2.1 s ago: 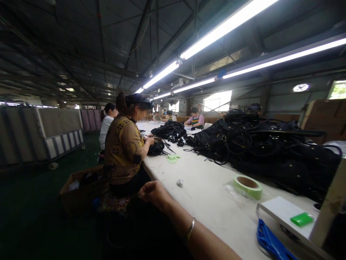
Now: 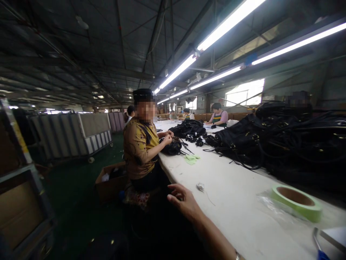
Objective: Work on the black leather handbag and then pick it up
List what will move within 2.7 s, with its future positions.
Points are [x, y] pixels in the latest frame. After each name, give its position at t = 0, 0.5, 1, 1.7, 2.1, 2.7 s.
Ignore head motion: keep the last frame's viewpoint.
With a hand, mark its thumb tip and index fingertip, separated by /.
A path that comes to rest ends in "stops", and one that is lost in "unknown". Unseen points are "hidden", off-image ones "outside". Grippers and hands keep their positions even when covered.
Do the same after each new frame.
right hand: [168, 196]/[167, 187] outside outside outside/[129, 250] outside outside

